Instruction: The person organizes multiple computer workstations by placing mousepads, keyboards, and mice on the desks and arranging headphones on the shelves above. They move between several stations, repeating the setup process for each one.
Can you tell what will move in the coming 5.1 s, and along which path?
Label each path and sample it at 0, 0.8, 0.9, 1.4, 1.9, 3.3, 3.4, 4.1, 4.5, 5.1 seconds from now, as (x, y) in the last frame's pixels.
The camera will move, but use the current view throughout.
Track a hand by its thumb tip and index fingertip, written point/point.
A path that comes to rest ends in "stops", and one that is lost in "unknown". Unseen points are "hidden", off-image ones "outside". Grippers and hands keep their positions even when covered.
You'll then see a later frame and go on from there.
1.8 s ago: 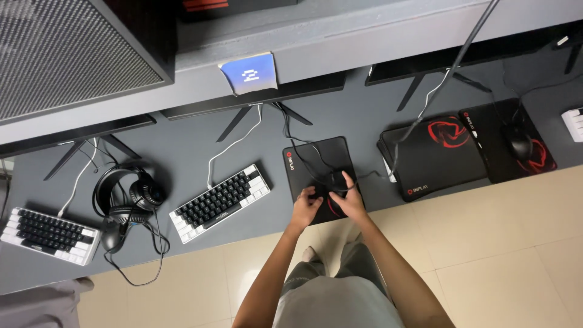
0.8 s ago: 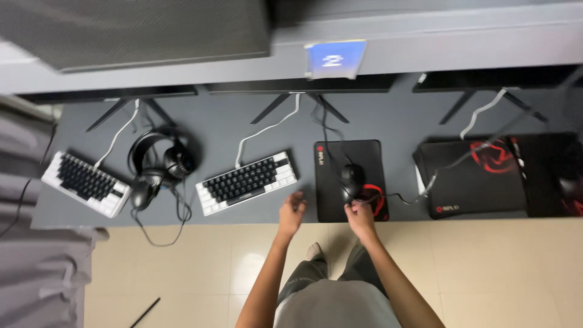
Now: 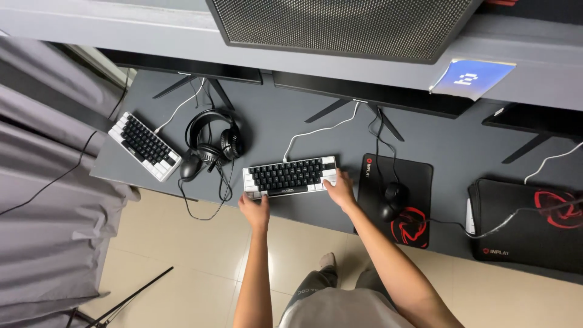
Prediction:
black and white keyboard: (290, 177) (313, 178) (315, 178) (318, 180) (320, 190) stops
black mousepad with red logo: (531, 225) (531, 225) (531, 225) (531, 225) (531, 225) (531, 225) (531, 225) (506, 218) (504, 212) (507, 207)
left hand: (265, 194)/(243, 190) (283, 187)/(264, 177) (285, 188)/(266, 178) (285, 189)/(269, 179) (312, 205)/(303, 190) (450, 246)/(455, 238) (458, 245)/(461, 234) (466, 226)/(449, 211) (456, 228)/(441, 206) (462, 230)/(447, 209)
right hand: (324, 180)/(338, 166) (346, 197)/(356, 185) (348, 199)/(359, 187) (351, 200)/(357, 189) (375, 209)/(383, 194) (488, 247)/(496, 231) (522, 248)/(531, 234) (550, 235)/(576, 231) (539, 236)/(572, 224) (539, 233)/(567, 222)

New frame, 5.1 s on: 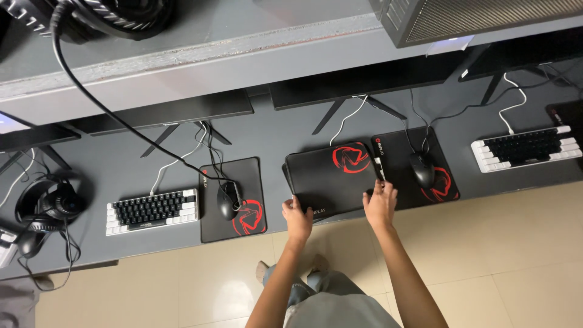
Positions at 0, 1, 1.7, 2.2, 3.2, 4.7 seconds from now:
black mousepad with red logo: (333, 179) (289, 227) (145, 211) (162, 203) (357, 172) (357, 172)
black over-ear headphones: (49, 204) (49, 204) (49, 204) (49, 204) (190, 171) outside
left hand: (309, 209)/(293, 195) (270, 232)/(263, 232) (142, 224)/(136, 227) (134, 235)/(135, 232) (215, 193)/(187, 179) (238, 110)/(122, 22)
right hand: (365, 194)/(378, 179) (310, 219)/(319, 226) (199, 200)/(212, 201) (188, 205)/(187, 185) (206, 187)/(211, 160) (281, 91)/outside

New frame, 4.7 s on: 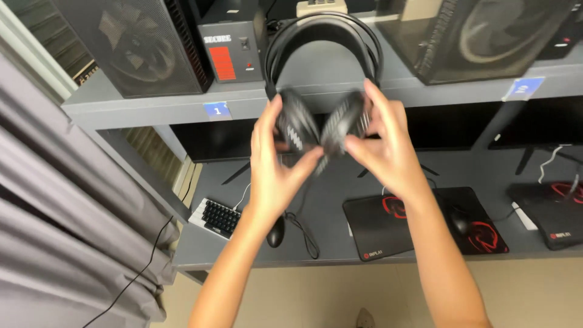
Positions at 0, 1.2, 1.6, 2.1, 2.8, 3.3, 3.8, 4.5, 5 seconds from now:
black mousepad with red logo: (387, 225) (387, 225) (387, 225) (387, 225) (335, 240) (313, 241) (277, 226) (286, 222) (269, 212)
black over-ear headphones: (322, 96) (310, 105) stops
black wired mouse: (275, 232) (275, 232) (275, 232) (202, 237) (227, 208) (227, 208) (233, 211) (250, 214) (266, 228)
left hand: (321, 153)/(277, 101) (286, 168)/(288, 153) (224, 271)/(221, 258) (211, 288)/(220, 264) (315, 291)/(312, 281) (297, 285)/(290, 285) (254, 253)/(255, 243) (266, 243)/(255, 224) (284, 248)/(269, 232)
right hand: (346, 145)/(367, 86) (305, 179)/(299, 168) (246, 273)/(241, 254) (229, 284)/(226, 257) (359, 269)/(360, 259) (351, 255)/(359, 252) (297, 276)/(302, 268) (312, 266)/(311, 268) (289, 263)/(287, 264)

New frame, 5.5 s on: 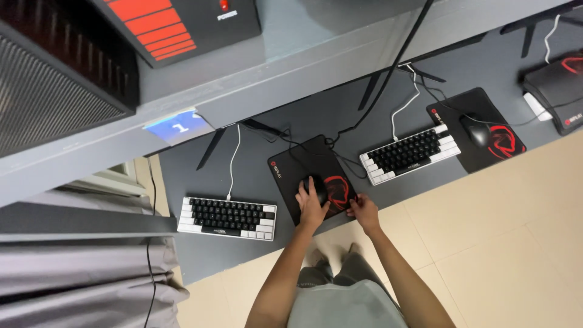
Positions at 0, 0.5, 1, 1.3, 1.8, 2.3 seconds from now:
black mousepad with red logo: (312, 182) (316, 183) (283, 196) (276, 203) (271, 205) (271, 207)
black wired mouse: (315, 189) (279, 212) stops
left hand: (328, 202)/(309, 176) (312, 232)/(309, 222) (277, 240)/(279, 232) (269, 247)/(270, 238) (270, 250)/(268, 242) (267, 247)/(266, 247)
right hand: (351, 199)/(353, 198) (356, 204)/(358, 201) (323, 213)/(325, 217) (316, 223)/(322, 227) (312, 225)/(320, 228) (312, 227)/(320, 228)

